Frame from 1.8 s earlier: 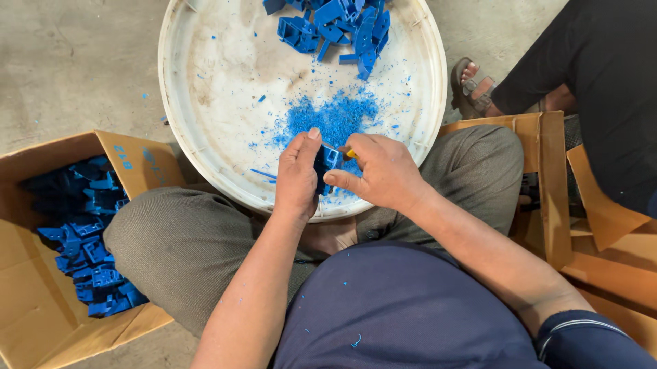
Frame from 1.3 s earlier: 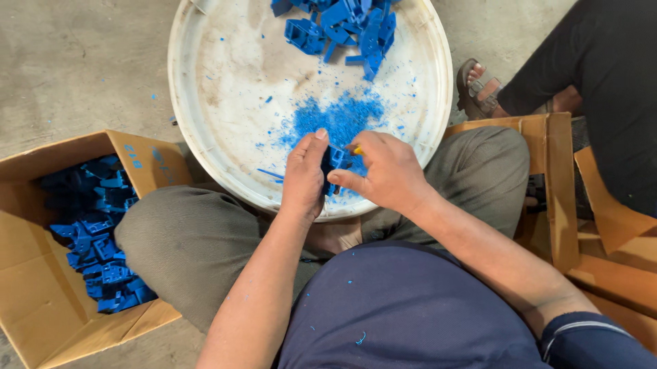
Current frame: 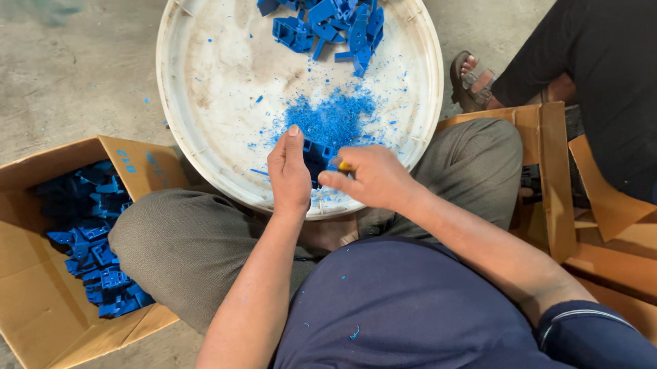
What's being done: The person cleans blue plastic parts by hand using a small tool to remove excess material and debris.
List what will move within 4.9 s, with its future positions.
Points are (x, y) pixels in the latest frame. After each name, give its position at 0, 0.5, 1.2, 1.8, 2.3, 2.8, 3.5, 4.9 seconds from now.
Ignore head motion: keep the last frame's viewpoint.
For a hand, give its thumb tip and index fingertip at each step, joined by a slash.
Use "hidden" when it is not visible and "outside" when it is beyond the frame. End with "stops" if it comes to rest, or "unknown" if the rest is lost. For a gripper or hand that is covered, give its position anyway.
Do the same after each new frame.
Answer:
blue plastic part: (317, 160) (315, 164) (317, 161) (317, 155) (317, 153) (309, 147) (313, 164) (317, 166)
yellow utility knife: (345, 166) (340, 154) (340, 151) (338, 164) (342, 154) (337, 161) (339, 153) (334, 163)
left hand: (296, 129)/(305, 152) (294, 132)/(302, 154) (298, 136)/(304, 155) (298, 132)/(303, 151) (310, 141)/(300, 146) (314, 149)/(301, 149) (303, 131)/(310, 151) (307, 133)/(311, 154)
right hand: (321, 181)/(347, 174) (316, 180)/(338, 156) (321, 175)/(343, 153) (318, 172)/(344, 172) (317, 176)/(341, 160) (316, 172)/(343, 167) (316, 198)/(337, 154) (314, 202)/(339, 167)

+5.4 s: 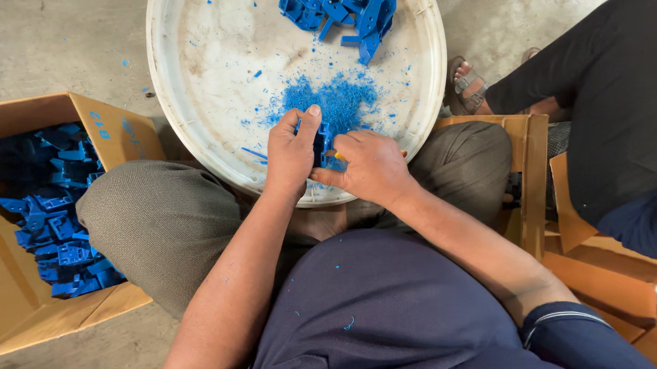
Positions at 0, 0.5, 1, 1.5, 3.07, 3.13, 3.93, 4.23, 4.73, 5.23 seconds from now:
blue plastic part: (320, 145) (320, 145) (312, 141) (310, 140) hidden hidden (306, 151) (314, 155) (301, 148) (302, 155)
yellow utility knife: (339, 156) (338, 153) (335, 170) (341, 152) hidden hidden (339, 123) (326, 130) (334, 170) (335, 160)
left hand: (316, 111)/(317, 134) (314, 109)/(316, 131) (291, 104)/(299, 125) (284, 115)/(291, 121) (345, 142)/(345, 145) (342, 143)/(341, 144) (287, 116)/(297, 128) (299, 111)/(302, 137) (278, 105)/(289, 132) (293, 115)/(285, 144)
right hand: (313, 179)/(342, 158) (311, 177)/(340, 157) (311, 181)/(337, 180) (318, 163)/(341, 162) unknown

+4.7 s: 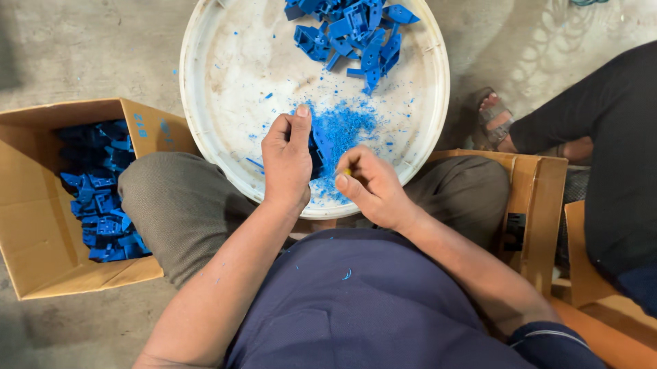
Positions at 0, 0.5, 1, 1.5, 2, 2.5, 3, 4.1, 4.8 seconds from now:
blue plastic part: (318, 150) (318, 156) (317, 154) (318, 156) (320, 158) (319, 158) (319, 159) (323, 163) (330, 133)
yellow utility knife: (346, 172) (348, 163) (348, 161) (347, 162) (348, 160) (345, 162) (350, 161) (353, 167) (361, 158)
left hand: (303, 109)/(309, 134) (315, 119)/(304, 144) (317, 118)/(304, 145) (319, 119)/(305, 146) (316, 116)/(306, 145) (315, 116)/(308, 143) (317, 116)/(307, 145) (318, 121)/(314, 145) (309, 116)/(323, 126)
right hand: (336, 180)/(341, 171) (323, 184)/(345, 166) (323, 182)/(345, 163) (322, 183)/(343, 163) (322, 185)/(348, 162) (321, 184)/(345, 163) (322, 188)/(346, 163) (323, 194)/(348, 167) (356, 153)/(350, 151)

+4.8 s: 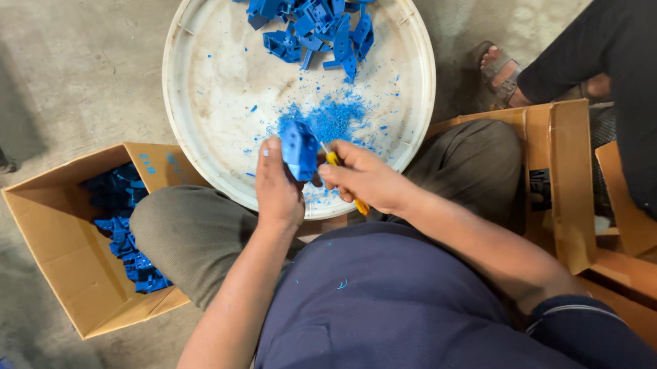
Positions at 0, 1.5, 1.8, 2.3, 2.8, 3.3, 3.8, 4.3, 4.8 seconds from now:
yellow utility knife: (337, 166) (319, 168) (316, 161) (319, 164) (315, 164) (314, 166) (318, 166) (312, 173) (318, 157)
left hand: (272, 142)/(292, 145) (275, 140)/(269, 150) (274, 139)/(271, 152) (273, 136)/(272, 153) (273, 136)/(272, 153) (273, 136)/(273, 154) (272, 139)/(271, 153) (277, 138)/(272, 141) (272, 136)/(271, 133)
right hand: (329, 163)/(325, 161) (325, 181)/(314, 166) (325, 175)/(314, 158) (328, 174)/(321, 160) (325, 178)/(317, 160) (320, 180)/(315, 161) (324, 181)/(327, 166) (318, 184)/(319, 175) (325, 167)/(312, 159)

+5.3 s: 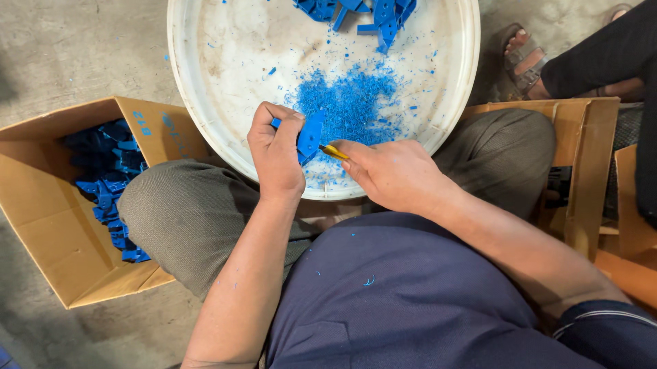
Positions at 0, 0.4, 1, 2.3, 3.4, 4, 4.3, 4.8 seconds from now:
blue plastic part: (308, 137) (306, 142) (301, 138) (339, 141) (321, 160) (322, 155) stops
yellow utility knife: (336, 153) (330, 169) (350, 150) (371, 126) (342, 169) (341, 162) (344, 159) (346, 151)
left hand: (297, 117)/(290, 125) (295, 123)/(288, 130) (288, 119)/(283, 129) (349, 172)/(338, 122) (342, 190)/(337, 143) (356, 174)/(333, 143) (358, 169)/(336, 139) (366, 162)/(329, 134)
right hand: (346, 167)/(337, 148) (339, 179)/(331, 168) (352, 169)/(348, 154) (369, 142)/(368, 129) (348, 175)/(350, 161) (361, 168)/(350, 151) (356, 169)/(352, 149) (363, 164)/(353, 144)

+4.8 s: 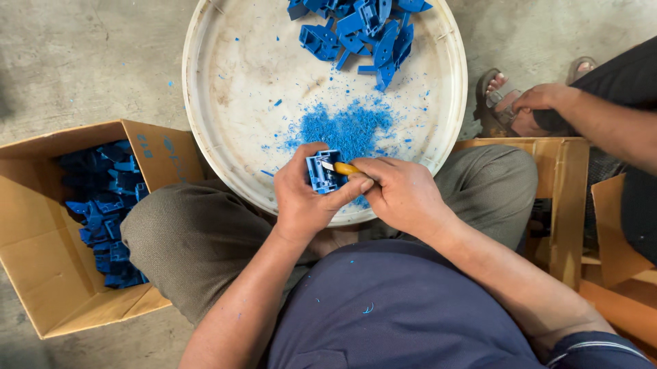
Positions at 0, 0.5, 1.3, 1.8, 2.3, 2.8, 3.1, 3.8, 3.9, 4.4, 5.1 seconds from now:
left hand: (366, 181)/(331, 152) (359, 195)/(338, 156) (361, 184)/(336, 154) (343, 179)/(335, 148) (343, 180)/(338, 151) (343, 180)/(337, 151) (343, 180)/(338, 152) (340, 179)/(338, 151) (340, 179)/(338, 150) (345, 179)/(335, 153) (365, 179)/(331, 149)
right hand: (361, 182)/(354, 163) (360, 183)/(360, 172) (362, 182)/(358, 169) (362, 173)/(367, 173) (358, 173)/(364, 172) (358, 174)/(364, 173) (359, 174)/(365, 173) (358, 174)/(365, 174) (357, 173)/(365, 174) (352, 175)/(352, 162) (369, 174)/(365, 171)

